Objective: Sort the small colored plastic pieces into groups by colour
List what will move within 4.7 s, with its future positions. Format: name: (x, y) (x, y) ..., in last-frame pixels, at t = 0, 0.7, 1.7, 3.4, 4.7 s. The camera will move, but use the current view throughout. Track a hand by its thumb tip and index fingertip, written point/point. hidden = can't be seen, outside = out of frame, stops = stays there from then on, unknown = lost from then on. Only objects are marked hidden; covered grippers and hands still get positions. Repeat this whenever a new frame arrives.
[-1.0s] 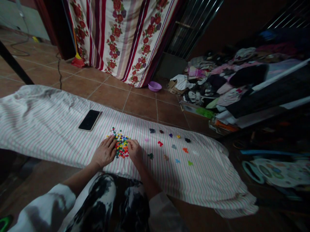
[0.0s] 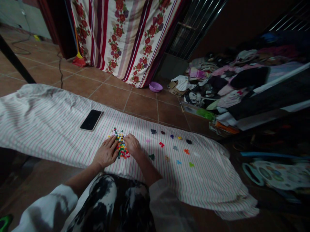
small white plastic piece: hidden (124, 139) (155, 145) (205, 158) (201, 155)
right hand: (125, 141)/(123, 142) (125, 141)/(124, 140) (151, 148)/(147, 146) (198, 159)/(198, 156) unknown

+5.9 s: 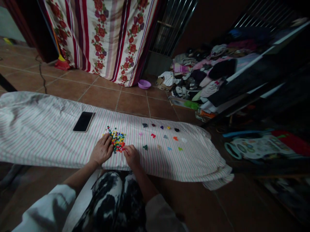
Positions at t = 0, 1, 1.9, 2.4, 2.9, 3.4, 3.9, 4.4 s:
pile of mixed colored plastic pieces: (117, 140) (117, 140) (117, 139) (113, 134) (118, 137) (117, 133) (121, 133) (120, 133)
left hand: (112, 147)/(115, 140) (116, 155)/(117, 143) (117, 146)/(116, 136) (114, 139)/(108, 129) (115, 137)/(116, 128) (115, 141)/(116, 131) (115, 130)/(118, 123) (115, 133)/(116, 124)
right hand: (125, 151)/(122, 149) (126, 150)/(123, 149) (126, 146)/(123, 146) (117, 137)/(119, 131) (118, 134)/(118, 130) (117, 140)/(120, 131) (130, 130)/(129, 126) unknown

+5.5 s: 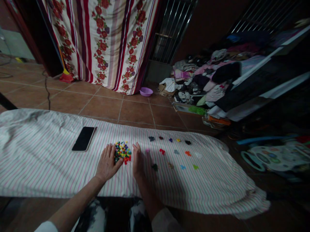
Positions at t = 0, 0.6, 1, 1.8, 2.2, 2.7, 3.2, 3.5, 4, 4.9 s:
small light blue plastic piece: hidden hidden hidden hidden (130, 152) (141, 160) (179, 170) (185, 171) (182, 168) (183, 168)
left hand: (121, 159)/(114, 145) (124, 161)/(119, 147) (124, 166)/(125, 154) (116, 165)/(113, 153) stops

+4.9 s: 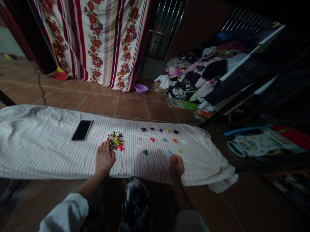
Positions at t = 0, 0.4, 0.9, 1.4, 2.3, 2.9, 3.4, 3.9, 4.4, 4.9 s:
small dark gray plastic piece: hidden hidden hidden hidden hidden (117, 137) (130, 133) (141, 130) (148, 130) (145, 129)
right hand: (174, 158)/(173, 156) (149, 150)/(148, 150) (120, 147)/(117, 144) (114, 142)/(112, 139) (113, 142)/(112, 140) (118, 139)/(116, 137) (131, 136)/(129, 133) (144, 133)/(141, 131) (149, 132)/(147, 129) (143, 131)/(145, 128)

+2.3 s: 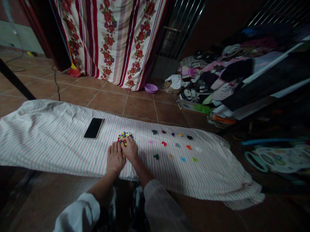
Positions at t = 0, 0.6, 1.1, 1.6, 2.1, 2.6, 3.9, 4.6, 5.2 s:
small dark gray plastic piece: hidden (128, 138) (141, 135) (153, 133) (159, 133) (156, 132) (153, 130) (150, 130) (151, 130)
right hand: (123, 143)/(122, 141) (128, 140)/(126, 138) (142, 138)/(139, 135) (155, 137)/(152, 133) (160, 135)/(158, 131) (154, 134)/(155, 130) (153, 134)/(152, 129) (149, 132)/(149, 129) (150, 131)/(149, 129)

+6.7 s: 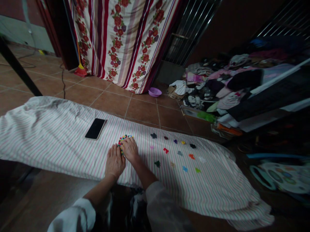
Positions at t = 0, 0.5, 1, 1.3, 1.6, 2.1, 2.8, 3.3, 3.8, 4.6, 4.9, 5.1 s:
small dark plastic piece: hidden hidden (128, 139) (136, 137) (148, 135) (158, 137) (156, 136) (156, 136) hidden hidden hidden hidden
right hand: (121, 144)/(120, 144) (121, 145)/(119, 144) (129, 141)/(126, 140) (137, 138)/(134, 137) (149, 137)/(146, 135) (160, 139)/(157, 135) (158, 140)/(156, 134) (158, 140)/(155, 135) (151, 140)/(148, 136) (122, 146)/(119, 145) stops

